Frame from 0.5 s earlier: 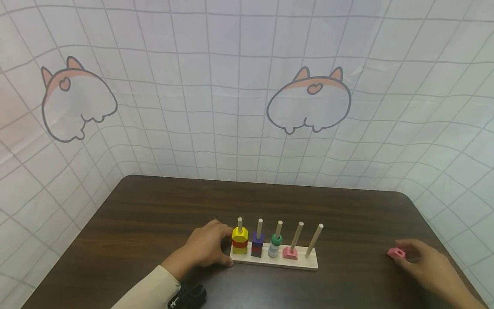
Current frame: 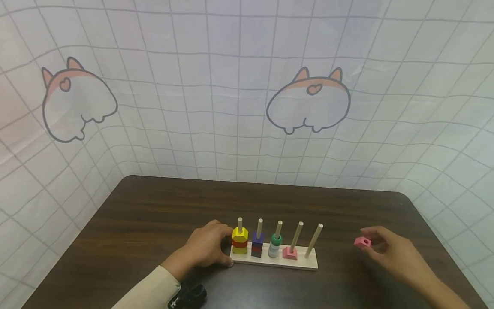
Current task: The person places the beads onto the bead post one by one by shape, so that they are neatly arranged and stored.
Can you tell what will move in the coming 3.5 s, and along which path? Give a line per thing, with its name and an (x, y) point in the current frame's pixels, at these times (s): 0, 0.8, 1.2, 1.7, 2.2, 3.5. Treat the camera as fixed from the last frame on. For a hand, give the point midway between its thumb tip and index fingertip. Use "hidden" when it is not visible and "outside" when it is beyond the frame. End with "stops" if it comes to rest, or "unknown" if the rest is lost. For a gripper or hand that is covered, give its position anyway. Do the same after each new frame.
pink trapezoid wooden bead: (363, 243) (343, 228) (336, 220) (320, 217) (306, 220) (293, 242)
right hand: (357, 238) (338, 223) (331, 216) (316, 214) (303, 216) (293, 238)

